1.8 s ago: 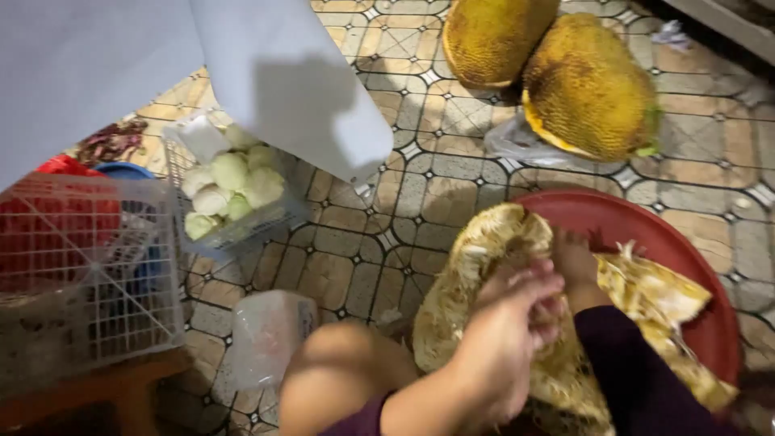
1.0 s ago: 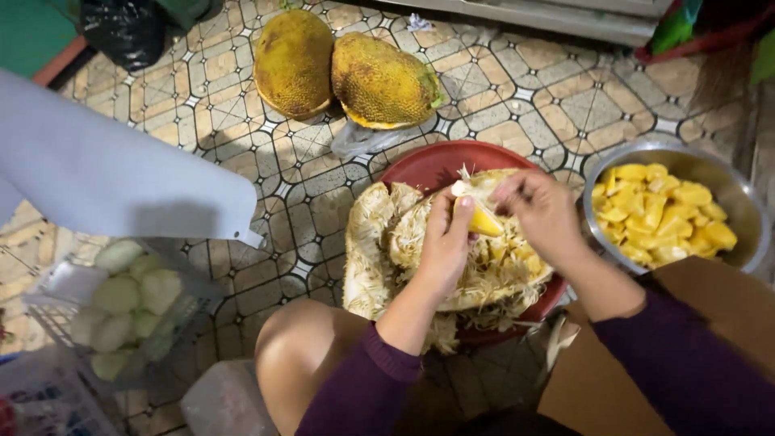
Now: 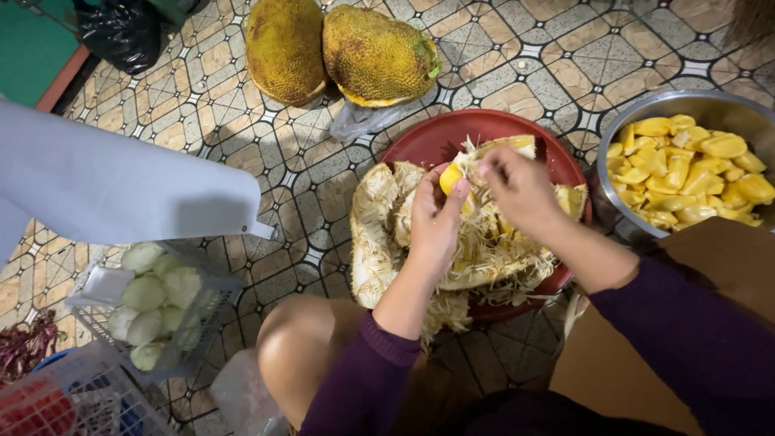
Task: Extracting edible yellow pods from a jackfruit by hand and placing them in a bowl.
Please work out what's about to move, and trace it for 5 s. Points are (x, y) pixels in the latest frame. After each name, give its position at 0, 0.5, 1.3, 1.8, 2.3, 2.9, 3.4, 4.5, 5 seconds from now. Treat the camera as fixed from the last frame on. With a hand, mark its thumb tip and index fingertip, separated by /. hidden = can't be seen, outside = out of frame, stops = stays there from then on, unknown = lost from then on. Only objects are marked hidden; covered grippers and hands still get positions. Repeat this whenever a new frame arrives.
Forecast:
yellow jackfruit pod: (453, 179) (454, 185) (456, 184) (436, 176) (466, 198) hidden hidden hidden hidden
yellow jackfruit pod: hidden hidden hidden hidden hidden hidden hidden (491, 202) (463, 183)
left hand: (463, 182)/(448, 165) (463, 197)/(447, 169) (472, 195)/(449, 167) (436, 176)/(421, 159) (471, 194)/(450, 187) (383, 192)/(374, 175) (356, 194)/(360, 186) (484, 186)/(481, 174) (469, 193)/(451, 166)
right hand: (485, 177)/(482, 173) (502, 168)/(499, 170) (475, 173)/(475, 179) (514, 206)/(499, 174) (465, 224)/(454, 185) (515, 188)/(511, 179) (432, 196)/(446, 180) (541, 145)/(526, 149) (480, 196)/(477, 187)

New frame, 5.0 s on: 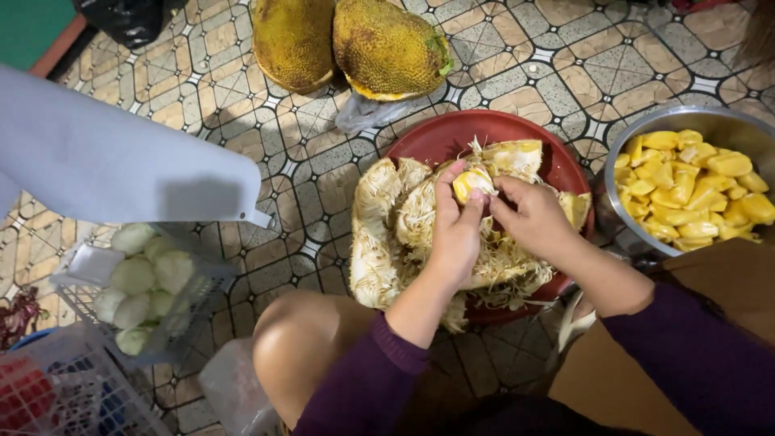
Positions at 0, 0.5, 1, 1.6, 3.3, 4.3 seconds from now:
yellow jackfruit pod: (471, 185) (474, 195) (490, 183) (485, 183) (384, 172) hidden
left hand: (477, 196)/(461, 168) (491, 201)/(476, 196) (488, 189)/(487, 170) (492, 203)/(484, 174) (360, 161)/(388, 167) (444, 153)/(447, 154)
right hand: (486, 199)/(484, 190) (494, 210)/(497, 206) (539, 163)/(528, 163) (502, 162)/(493, 171) (483, 244)/(477, 218) (662, 197)/(643, 160)

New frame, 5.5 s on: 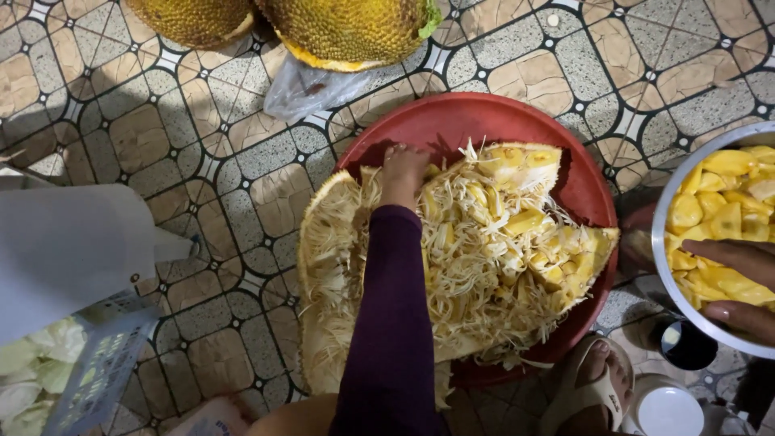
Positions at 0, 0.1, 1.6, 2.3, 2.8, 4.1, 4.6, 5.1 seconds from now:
yellow jackfruit pod: hidden hidden (472, 149) outside (522, 430) (492, 429) (462, 320) outside
left hand: (411, 182)/(425, 163) (427, 152)/(417, 161) (452, 133)/(473, 139) outside/(574, 381) outside/(520, 384) (477, 409)/(523, 373) (465, 291)/(477, 286) outside/(498, 398)
right hand: (713, 307)/(691, 243) (712, 305)/(689, 240) (697, 325)/(681, 258) outside/(646, 426) outside (581, 418)/(558, 387) (515, 218)/(515, 196) (503, 277)/(502, 275)

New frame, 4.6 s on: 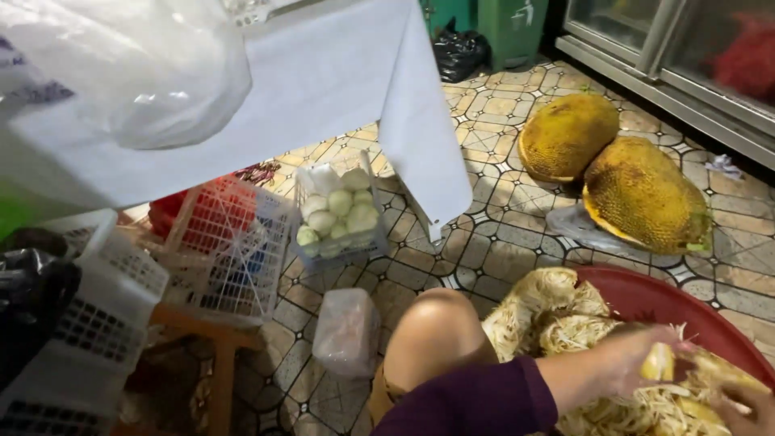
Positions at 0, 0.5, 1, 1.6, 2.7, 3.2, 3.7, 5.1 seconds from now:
yellow jackfruit pod: (658, 362) (677, 390) (677, 390) (702, 394) (772, 430) (725, 397) (729, 400) (647, 363)
left hand: (682, 338)/(684, 350) (691, 359)/(698, 361) (675, 347)/(705, 371) (713, 351)/(727, 371) (710, 390)/(724, 378) (723, 405)/(715, 393) (739, 419)/(722, 410) (679, 342)/(688, 363)
right hand: (704, 389)/(711, 381) (693, 379)/(689, 383) (700, 395)/(698, 376) (712, 394)/(707, 395) outside (760, 402)/(752, 391) (747, 396)/(739, 385) (706, 413)/(697, 393)

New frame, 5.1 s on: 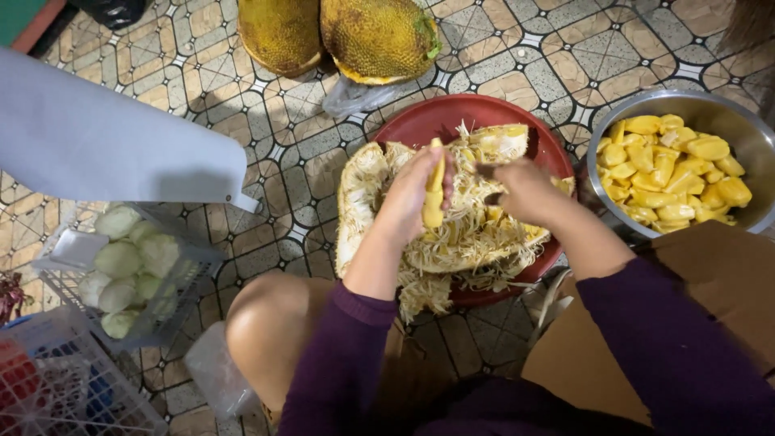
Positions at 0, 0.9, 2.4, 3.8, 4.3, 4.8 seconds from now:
yellow jackfruit pod: hidden hidden (438, 144) (436, 175) (451, 188) (441, 169)
left hand: (440, 152)/(456, 163) (409, 156)/(404, 137) (419, 149)/(418, 155) (418, 150)/(432, 144) (430, 151)/(473, 161) (431, 147)/(457, 137)
right hand: (498, 178)/(486, 168) (660, 164)/(693, 176) (443, 133)/(437, 117) (487, 160)/(473, 141) (460, 175)/(458, 170) (486, 152)/(473, 131)

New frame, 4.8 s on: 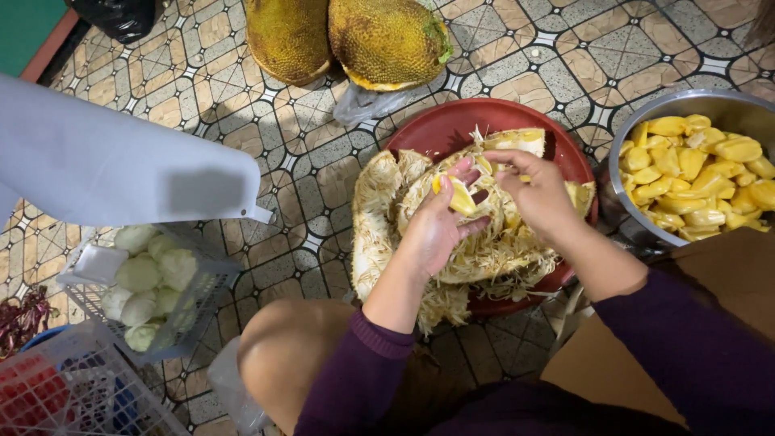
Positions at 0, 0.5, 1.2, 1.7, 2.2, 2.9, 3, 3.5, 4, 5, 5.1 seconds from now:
yellow jackfruit pod: (455, 194) (466, 197) (461, 187) (477, 182) (460, 189) (487, 196) (529, 175) hidden hidden hidden hidden
yellow jackfruit pod: hidden hidden hidden hidden hidden hidden hidden hidden hidden (496, 176) (480, 176)
left hand: (445, 174)/(471, 161) (467, 182)/(488, 165) (440, 179)/(470, 153) (480, 186)/(477, 158) (448, 192)/(460, 184) (457, 185)/(471, 194) (457, 169)/(447, 183) (401, 170)/(411, 165) (417, 174)/(423, 173) (429, 188)/(427, 188) (442, 190)/(439, 202)
right hand: (500, 175)/(487, 154) (485, 186)/(479, 184) (492, 191)/(498, 181) (481, 199)/(493, 186) (477, 198)/(484, 192) (492, 222)/(489, 181) (530, 189)/(525, 163) (515, 174)/(511, 164) (486, 181)/(489, 165) (507, 185)/(499, 172) (495, 195)/(484, 173)

